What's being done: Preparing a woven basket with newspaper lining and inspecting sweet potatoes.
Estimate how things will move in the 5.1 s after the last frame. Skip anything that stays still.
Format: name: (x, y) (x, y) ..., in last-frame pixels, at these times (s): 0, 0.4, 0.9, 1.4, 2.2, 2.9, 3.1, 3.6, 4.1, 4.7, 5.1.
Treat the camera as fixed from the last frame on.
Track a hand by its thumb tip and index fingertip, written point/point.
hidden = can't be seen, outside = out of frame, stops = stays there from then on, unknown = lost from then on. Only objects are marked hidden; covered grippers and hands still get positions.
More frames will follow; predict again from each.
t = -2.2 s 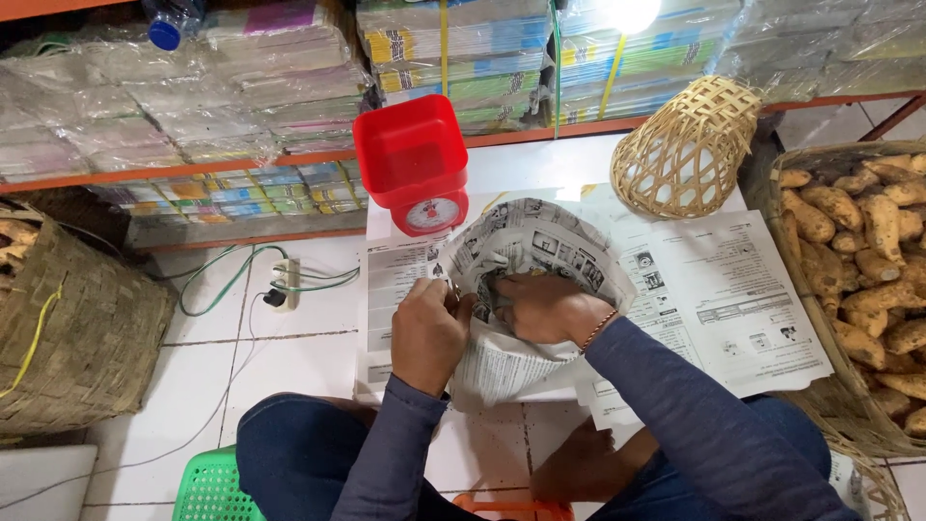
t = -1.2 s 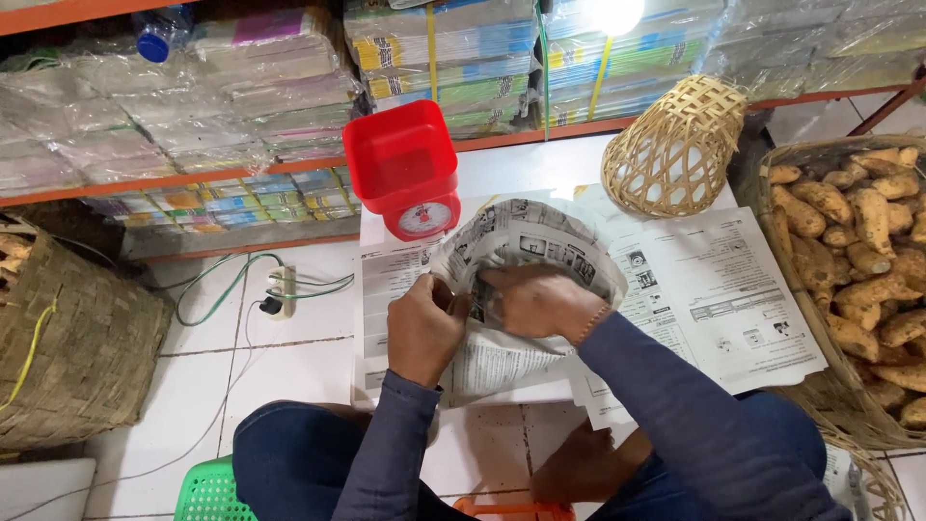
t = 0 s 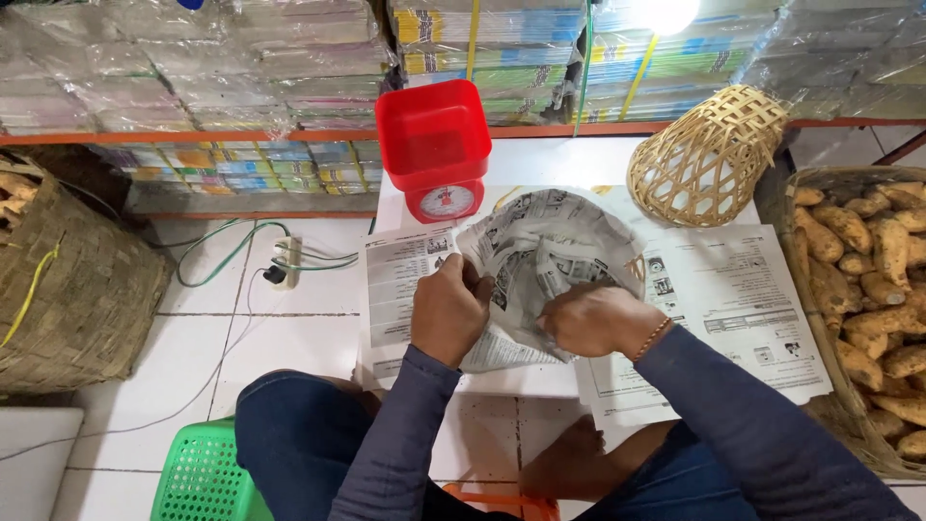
newspaper lining: (541, 271) (544, 262) (549, 251) (540, 260) (550, 243) (547, 234) (549, 235) (547, 245) (580, 228) (618, 159) (592, 143)
woven bamboo basket: (553, 287) (554, 279) (554, 273) (549, 275) (553, 269) (551, 253) (555, 256) (550, 256) (573, 250) (611, 194) (590, 177)
left hand: (490, 281)/(477, 284) (493, 277)/(481, 281) (496, 280)/(480, 276) (489, 277)/(473, 274) (488, 269)/(459, 255) (484, 270)/(475, 268) (486, 270)/(477, 266) (485, 257)/(473, 253) (534, 263)/(526, 253) (504, 346)/(497, 324) (522, 357)/(520, 336)
right hand: (555, 329)/(560, 336) (531, 316)/(553, 321) (510, 296)/(501, 257) (544, 288)/(536, 268) (526, 297)/(496, 261) (523, 280)/(502, 260) (530, 268)/(513, 244) (576, 212)/(577, 206) (642, 241)/(670, 209) (684, 135)/(686, 116) (639, 107)/(644, 102)

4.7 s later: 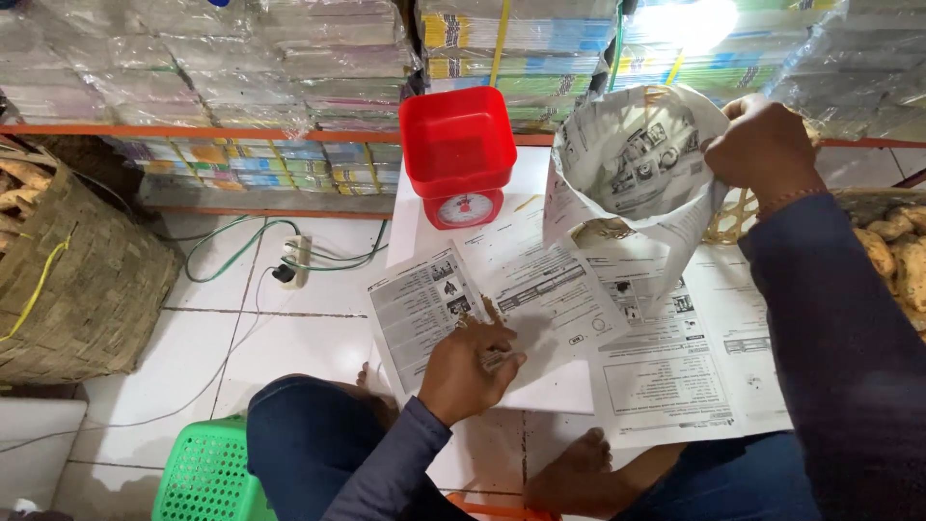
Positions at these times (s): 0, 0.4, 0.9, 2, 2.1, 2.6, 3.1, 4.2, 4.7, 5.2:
newspaper lining: (639, 171) (613, 153) (623, 151) (607, 146) (606, 144) (606, 139) (606, 138) (616, 148) stops
woven bamboo basket: (631, 205) (608, 187) (615, 189) (603, 186) (602, 187) (602, 188) (604, 190) (615, 191) stops
left hand: (522, 357)/(514, 334) (539, 369)/(537, 347) (539, 366)/(537, 345) (536, 365)/(536, 348) (536, 366)/(536, 349) (537, 367)/(536, 350) (537, 369)/(536, 349) (411, 314)/(358, 322) (395, 320)/(391, 311) (392, 336)/(389, 331)
right hand: (714, 150)/(715, 130) (666, 119)/(671, 114) (662, 112)/(686, 109) (608, 195)/(598, 177) (609, 193)/(599, 176) (577, 195)/(571, 144) (589, 194)/(582, 130) (591, 292)/(611, 273) (582, 274)/(600, 254) (585, 280)/(593, 270)

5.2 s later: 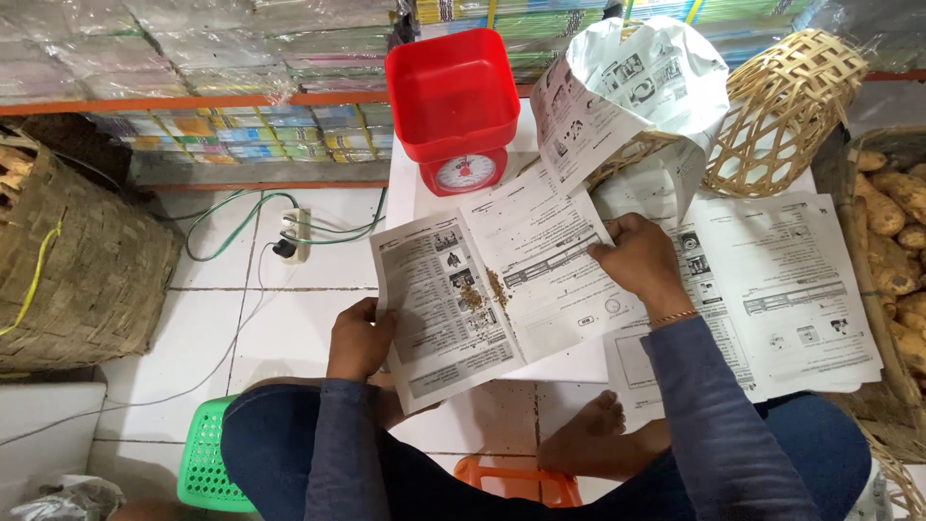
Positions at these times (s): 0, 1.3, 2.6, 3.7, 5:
newspaper sheet with dirt crumbs: (493, 285) (512, 296) (481, 301) (498, 288) (498, 288)
left hand: (394, 313)/(392, 307) (405, 318)/(403, 297) (393, 283)/(358, 259) (601, 435)/(628, 375) (595, 437)/(631, 371)
right hand: (598, 246)/(606, 234) (635, 283)/(636, 277) (668, 384)/(673, 377) outside outside

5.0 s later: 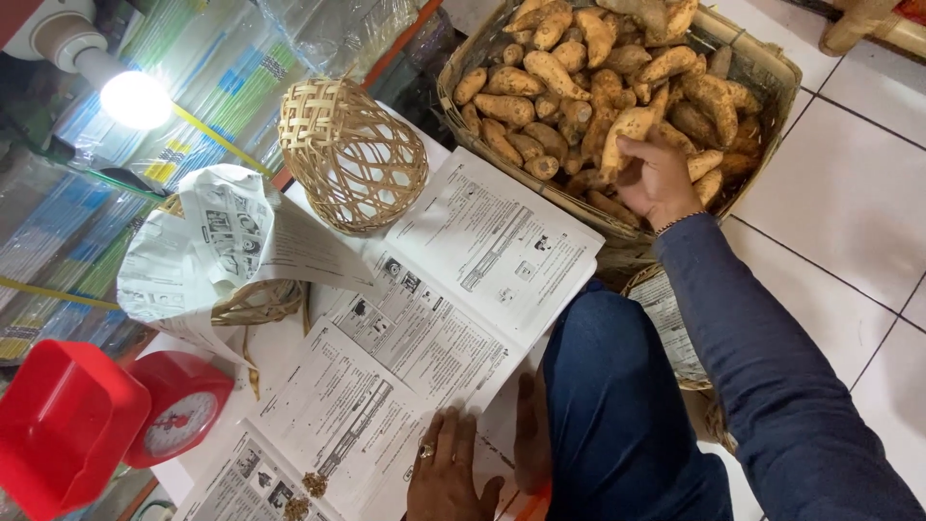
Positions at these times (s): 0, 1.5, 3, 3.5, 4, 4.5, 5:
sweet potato: (627, 139) (201, 481) (232, 501) (226, 504) (252, 477) (242, 479) (230, 492)
left hand: (498, 482)/(469, 407) (272, 482)/(240, 428) (298, 480)/(216, 440) (296, 493)/(236, 423) (246, 455)/(277, 404) (218, 487)/(242, 401) (232, 498)/(245, 420)
right hand: (618, 143)/(619, 125) (204, 508)/(153, 420) (210, 499)/(196, 477) (190, 509)/(178, 498) (213, 492)/(202, 465) (216, 479)/(206, 455) (207, 486)/(201, 472)

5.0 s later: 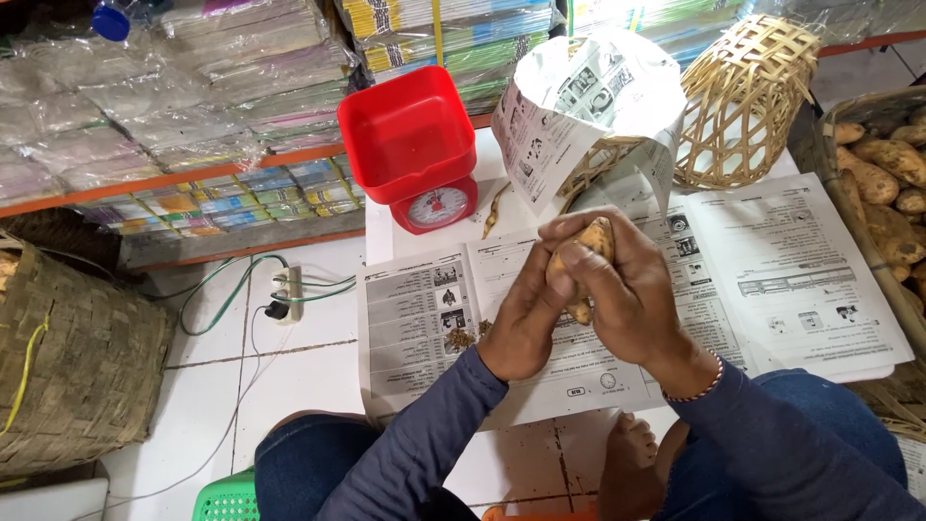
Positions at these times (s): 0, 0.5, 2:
sweet potato: (582, 266) (587, 264) (577, 292)
left hand: (568, 273)/(587, 229) (604, 302)/(591, 228) (550, 258)/(601, 270)
right hand: (571, 248)/(555, 236) (579, 242)/(561, 240) (598, 213)/(569, 241)

